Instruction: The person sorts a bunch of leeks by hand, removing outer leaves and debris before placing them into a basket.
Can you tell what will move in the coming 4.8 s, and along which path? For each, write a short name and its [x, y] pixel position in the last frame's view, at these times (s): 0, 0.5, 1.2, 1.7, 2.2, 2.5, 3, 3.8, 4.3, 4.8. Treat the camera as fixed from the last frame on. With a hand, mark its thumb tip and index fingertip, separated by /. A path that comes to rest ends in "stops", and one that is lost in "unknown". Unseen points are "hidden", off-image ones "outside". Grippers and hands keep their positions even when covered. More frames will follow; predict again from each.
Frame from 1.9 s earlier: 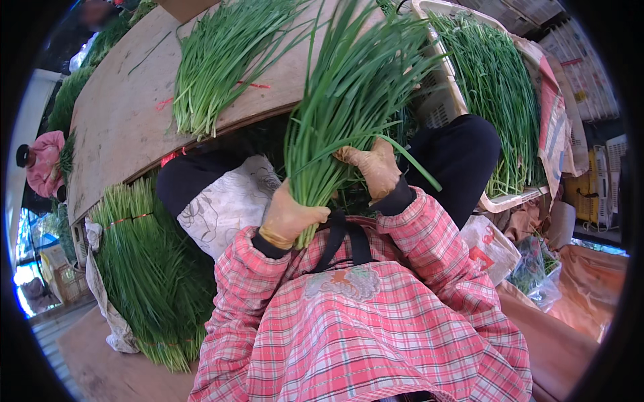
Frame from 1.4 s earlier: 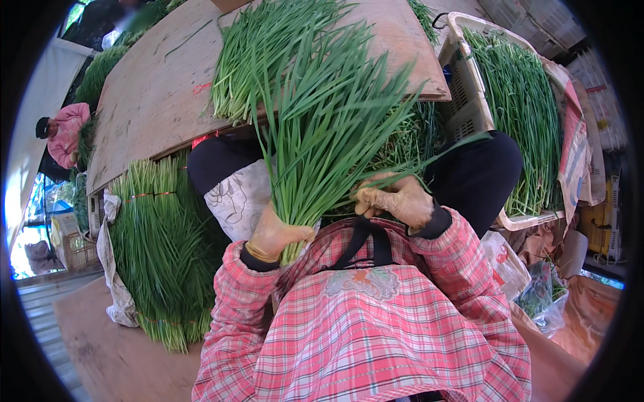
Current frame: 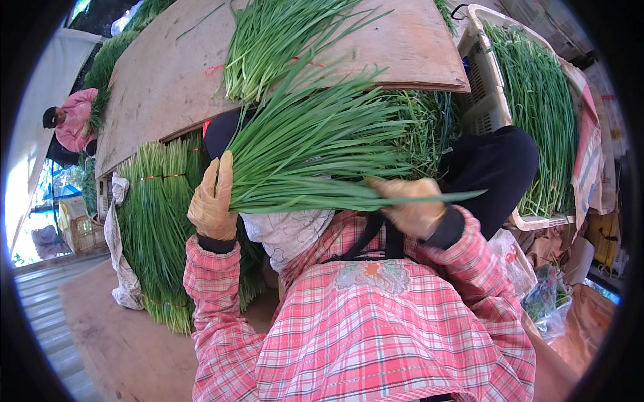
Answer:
bunch of green leeks: [302, 156] [312, 160] [305, 155] [310, 164] [321, 175] [335, 156] outside [276, 29] stops
left hand: [236, 181]/[225, 156] [226, 181]/[223, 157] [226, 177]/[221, 151] [225, 185]/[216, 162] [231, 189]/[237, 168] [232, 148]/[249, 125] [216, 49]/[200, 28] [247, 65]/[226, 53] [221, 75]/[222, 69] [209, 64]/[212, 65]
right hand: [392, 200]/[381, 181] [407, 123]/[398, 97] [391, 173]/[391, 164] [448, 135]/[449, 119] [409, 121]/[403, 127] [465, 107]/[455, 106] [428, 128]/[420, 127] [410, 141]/[402, 140] stops

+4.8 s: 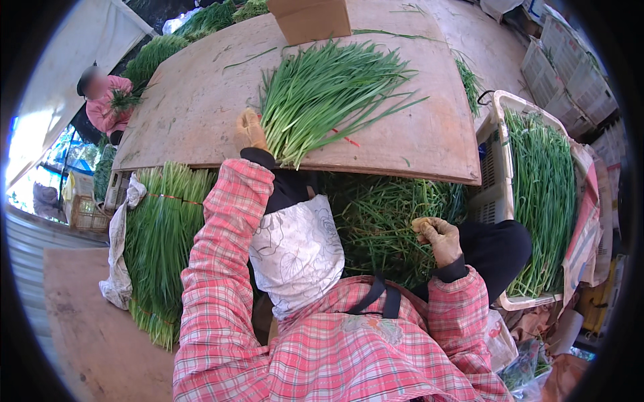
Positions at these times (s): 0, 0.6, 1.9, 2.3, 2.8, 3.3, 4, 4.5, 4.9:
left hand: [253, 112]/[255, 113] [284, 135]/[281, 124] [264, 126]/[276, 113] [260, 132]/[264, 127] [293, 163]/[281, 155] [385, 232]/[388, 227] [399, 252]/[403, 252] [399, 242]/[403, 242] [384, 237]/[385, 240]
right hand: [423, 224]/[416, 224] [423, 224]/[417, 223] [420, 228]/[413, 227] [416, 225]/[410, 224] [420, 222]/[413, 223] [411, 224]/[405, 231] [420, 230]/[417, 224] [429, 240]/[421, 241] [425, 234]/[417, 238]

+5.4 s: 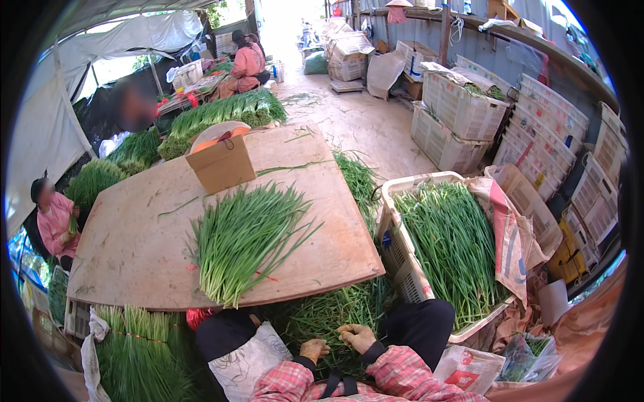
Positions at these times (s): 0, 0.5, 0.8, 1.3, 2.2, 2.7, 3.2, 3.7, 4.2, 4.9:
left hand: [323, 340]/[325, 341] [316, 342]/[317, 344] [317, 341]/[319, 342] [315, 340]/[318, 341] [352, 355]/[351, 351] [360, 357]/[356, 353] [362, 357]/[359, 354] [356, 356]/[356, 352] [331, 349]/[332, 351] [322, 345]/[322, 347]

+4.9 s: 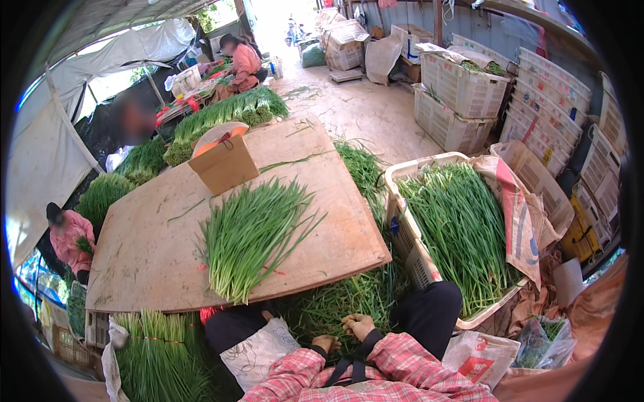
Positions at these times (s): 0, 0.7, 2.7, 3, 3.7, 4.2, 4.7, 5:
left hand: [336, 337]/[336, 338] [331, 336]/[331, 336] [323, 339]/[326, 339] [322, 342]/[324, 343] [325, 334]/[330, 336] [321, 335]/[327, 338] [320, 337]/[322, 337] [319, 336]/[321, 337]
right hand: [348, 321]/[343, 321] [477, 280]/[483, 274] [489, 289]/[495, 284] [486, 281]/[490, 279] [473, 294]/[501, 272] [477, 303]/[497, 280] [478, 288]/[489, 267] [480, 295]/[493, 276]

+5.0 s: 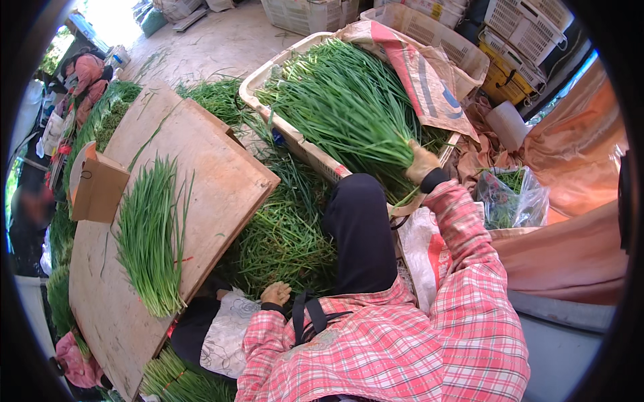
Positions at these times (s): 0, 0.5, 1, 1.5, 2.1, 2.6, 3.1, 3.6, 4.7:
leek stalks with white flowers: hidden hidden hidden [297, 84] [365, 4] [332, 56] [318, 95] [256, 62] [51, 71]
bunch of green leeks: [364, 123] [352, 120] hidden hidden hidden hidden hidden [362, 138] [364, 132]
left hand: [276, 284]/[280, 282] [278, 282]/[281, 280] [278, 287]/[281, 285] [276, 284]/[281, 281] [278, 273]/[280, 273] [330, 153]/[316, 113] [354, 105]/[371, 107] [282, 57]/[296, 62] [55, 61]/[74, 43]
right hand: [408, 171]/[413, 144] [393, 148]/[398, 143] [304, 106]/[310, 103] [296, 81]/[298, 82] outside/[354, 9] [336, 73]/[326, 63] [385, 171]/[395, 130] [396, 180]/[401, 157] [410, 181]/[405, 166]

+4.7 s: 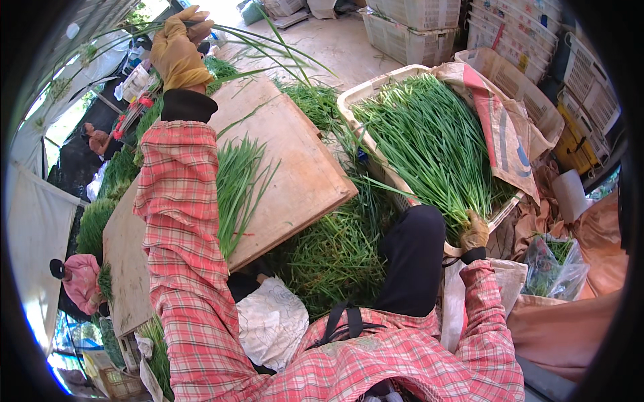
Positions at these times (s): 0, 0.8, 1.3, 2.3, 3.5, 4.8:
bunch of green leeks: [441, 171] [440, 179] [444, 183] [444, 178] [435, 166] [464, 166]
left hand: [178, 18]/[198, 9] [322, 110]/[321, 110] [342, 231]/[346, 227] [327, 277]/[331, 275] [326, 277]/[330, 275] [442, 233]/[451, 237]
right hand: [469, 227]/[469, 212] [466, 227]/[469, 213] [469, 216]/[472, 215] [470, 222]/[488, 215] [461, 217]/[464, 196] [492, 195]/[490, 195]

